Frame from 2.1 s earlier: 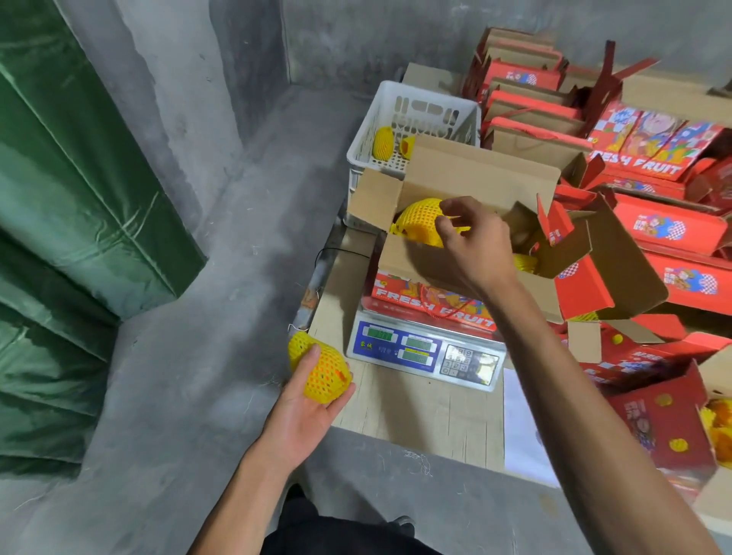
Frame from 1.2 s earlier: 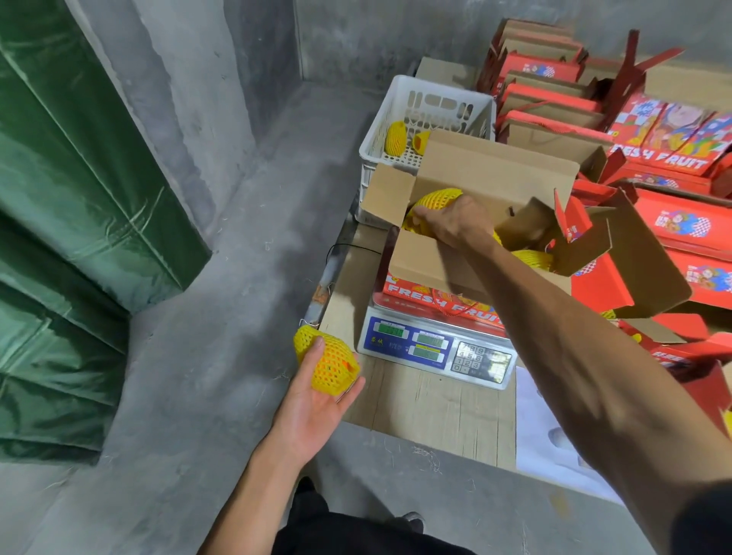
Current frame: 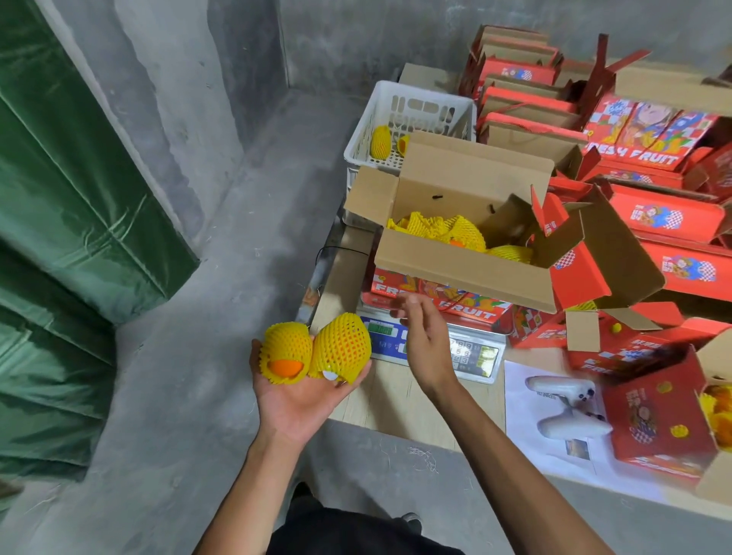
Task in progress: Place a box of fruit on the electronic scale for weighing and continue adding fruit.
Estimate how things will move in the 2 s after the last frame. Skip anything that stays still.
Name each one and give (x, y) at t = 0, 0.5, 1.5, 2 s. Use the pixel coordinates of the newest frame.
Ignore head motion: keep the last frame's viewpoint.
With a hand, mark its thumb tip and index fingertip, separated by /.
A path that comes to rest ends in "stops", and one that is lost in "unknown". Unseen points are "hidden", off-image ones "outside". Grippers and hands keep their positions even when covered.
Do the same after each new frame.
orange fruit in yellow foam net: (286, 352) (282, 338) (400, 65) (411, 152)
orange fruit in yellow foam net: (342, 347) (337, 331) (417, 103) (436, 167)
left hand: (281, 329)/(328, 325) (271, 315)/(326, 309) (394, 40)/(422, 79) (402, 120)/(391, 153)
right hand: (412, 297)/(394, 302) (391, 296)/(374, 299) (390, 72)/(396, 79) (405, 152)/(419, 162)

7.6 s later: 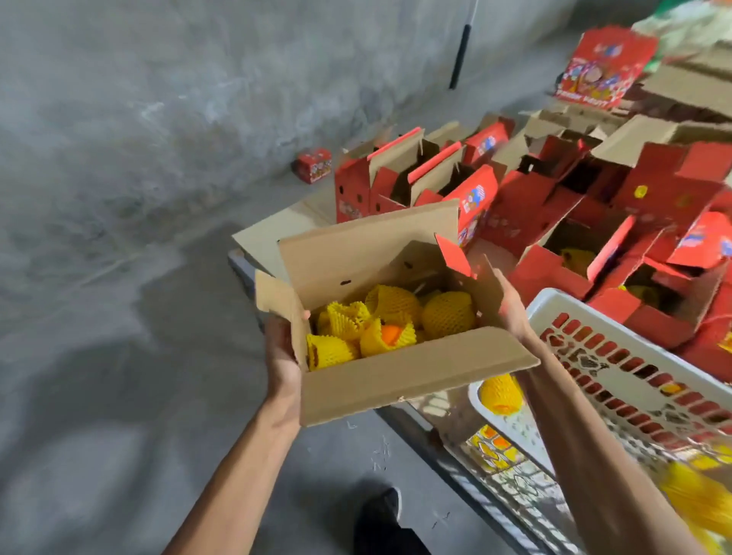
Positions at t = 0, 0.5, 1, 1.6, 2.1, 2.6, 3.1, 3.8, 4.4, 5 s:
red cardboard fruit box: (389, 326) (434, 277) (473, 263) (492, 250) (508, 230) (515, 228) stops
red cardboard fruit box: (455, 200) (455, 200) (455, 200) (455, 200) (455, 200) (448, 183) (448, 197) (446, 199) (442, 188) (438, 193)
right hand: (477, 288)/(479, 276) (483, 220)/(478, 230) (515, 189)/(502, 214) (528, 193)/(522, 210) (470, 185)/(475, 189) (457, 188)/(469, 194) (486, 197)/(492, 197) (472, 210)/(493, 198) (461, 200)/(479, 193) (455, 205)/(478, 186)

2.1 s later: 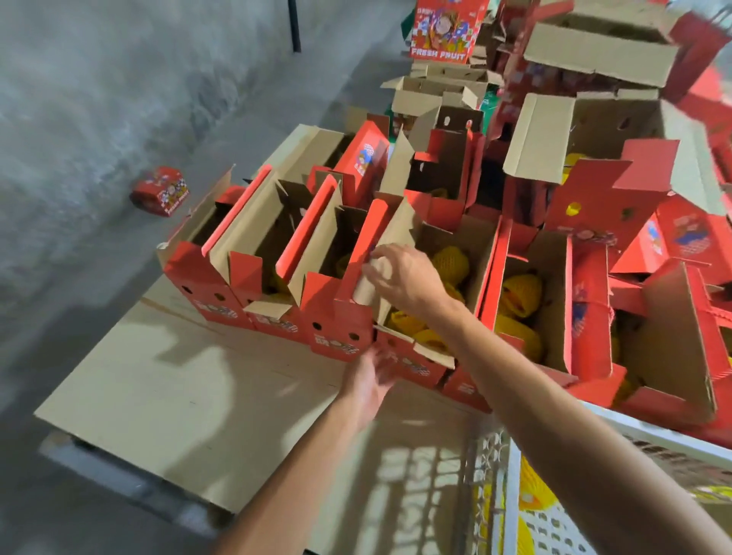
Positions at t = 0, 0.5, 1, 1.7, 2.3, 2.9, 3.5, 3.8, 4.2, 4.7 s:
red cardboard fruit box: (345, 275) (333, 254) (340, 272) (339, 279) (329, 269) (327, 281) (322, 328) (321, 335) (298, 394) outside
left hand: (383, 348)/(394, 344) (336, 309)/(330, 264) (337, 310)/(336, 306) (321, 349)/(316, 342) (322, 313)/(318, 301) (310, 290)/(295, 252) (296, 308)/(292, 295) (291, 311)/(288, 286) (259, 353)/(270, 323) outside/(149, 552)
right hand: (367, 265)/(374, 261) (348, 261)/(367, 262) (392, 267)/(399, 259) (380, 293)/(402, 265) (361, 282)/(381, 260) (355, 295)/(377, 256) (350, 339)/(373, 298) (353, 354)/(373, 303) (339, 398)/(348, 349) outside

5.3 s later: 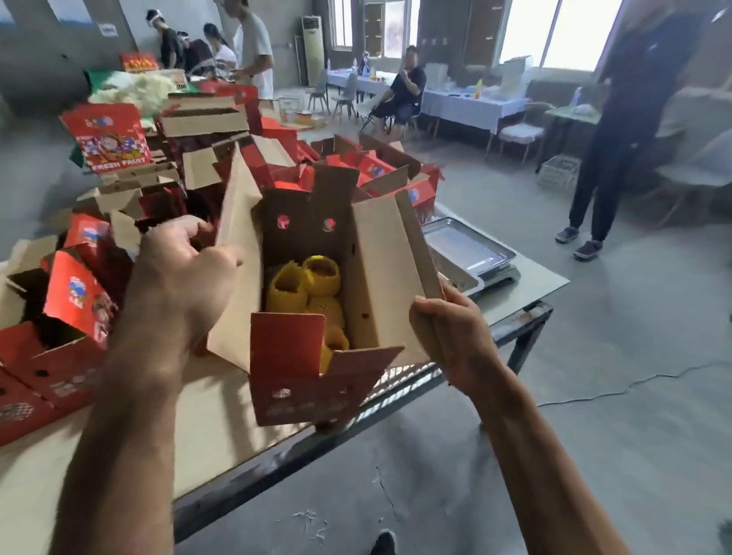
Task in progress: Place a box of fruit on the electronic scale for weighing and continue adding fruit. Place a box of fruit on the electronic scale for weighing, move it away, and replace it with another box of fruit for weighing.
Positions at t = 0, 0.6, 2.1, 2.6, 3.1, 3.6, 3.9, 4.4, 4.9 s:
red cardboard fruit box: (318, 307) (511, 228) (470, 210) stops
left hand: (242, 248)/(235, 236) (473, 190)/(475, 186) (452, 178)/(452, 184) (502, 258)/(508, 254) (510, 225)/(505, 227) (467, 201)/(460, 207) (475, 207)/(466, 212) (517, 199)/(513, 199) (535, 211)/(528, 212)
right hand: (413, 305)/(404, 281) (598, 215)/(585, 205) (518, 188)/(509, 181) (539, 199)/(529, 202) (520, 203)/(512, 208) (470, 180)/(464, 186) (464, 188)/(460, 194) (478, 188)/(478, 195) (489, 195)/(491, 201)

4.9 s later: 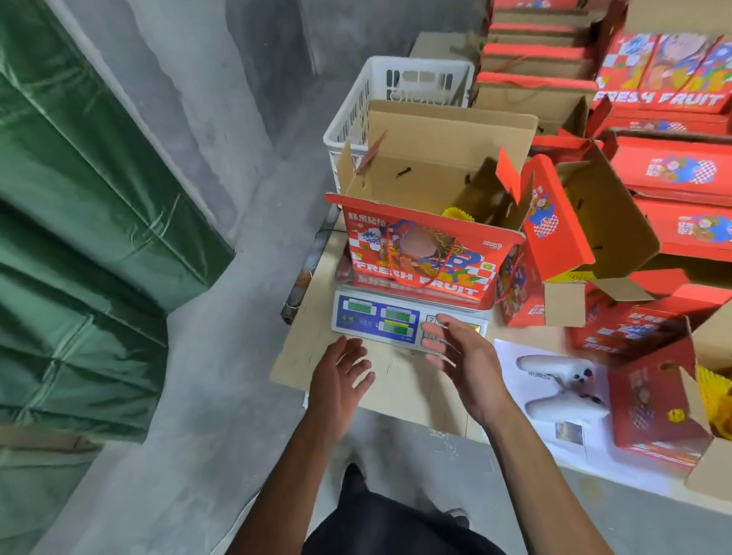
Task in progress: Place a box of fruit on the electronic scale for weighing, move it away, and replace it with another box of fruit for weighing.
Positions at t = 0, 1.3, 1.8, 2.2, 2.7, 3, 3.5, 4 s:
orange fruit in yellow foam net: hidden hidden hidden hidden (376, 173) (382, 187) (388, 142) (385, 140)
orange fruit in yellow foam net: hidden hidden hidden hidden (413, 174) (413, 185) (416, 134) (418, 136)
left hand: (346, 339)/(360, 346) (340, 184)/(347, 186) (333, 110)/(338, 108) (368, 99)/(369, 94) (402, 164)/(401, 163) (387, 184)/(395, 180) (388, 154)/(381, 142) (398, 147)/(387, 132)
right hand: (451, 325)/(436, 319) (419, 174)/(407, 166) (430, 69)/(423, 65) (432, 95)/(433, 96) (421, 135)/(425, 131) (397, 187)/(411, 193) (411, 148)/(421, 124) (403, 139)/(422, 126)

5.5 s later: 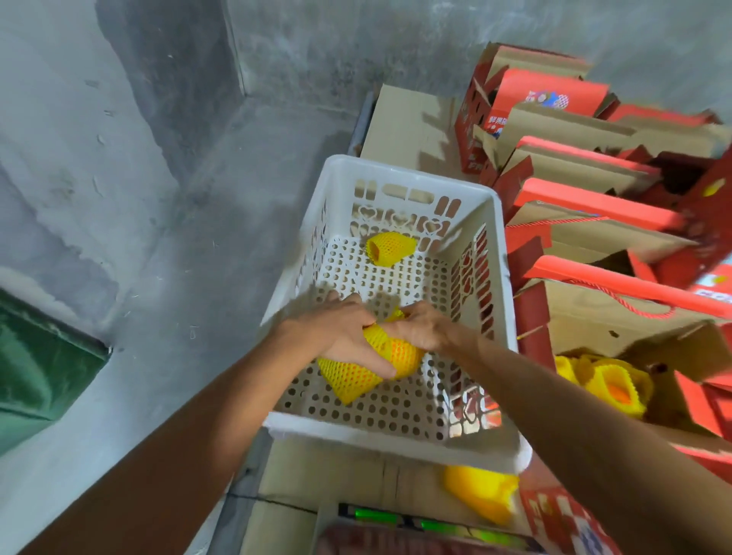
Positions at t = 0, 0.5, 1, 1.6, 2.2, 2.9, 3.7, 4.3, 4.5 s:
orange fruit in yellow foam net: (352, 368) (367, 487) hidden hidden hidden outside hidden hidden hidden
orange fruit in yellow foam net: (398, 317) (423, 370) (550, 520) outside outside outside outside outside outside
orange fruit in yellow foam net: hidden (324, 376) hidden hidden hidden outside outside outside outside
orange fruit in yellow foam net: (403, 352) (514, 390) hidden hidden hidden hidden outside hidden hidden
left hand: (395, 376)/(370, 349) (422, 422)/(406, 393) unknown
right hand: (373, 330)/(391, 338) (487, 296)/(441, 320) unknown

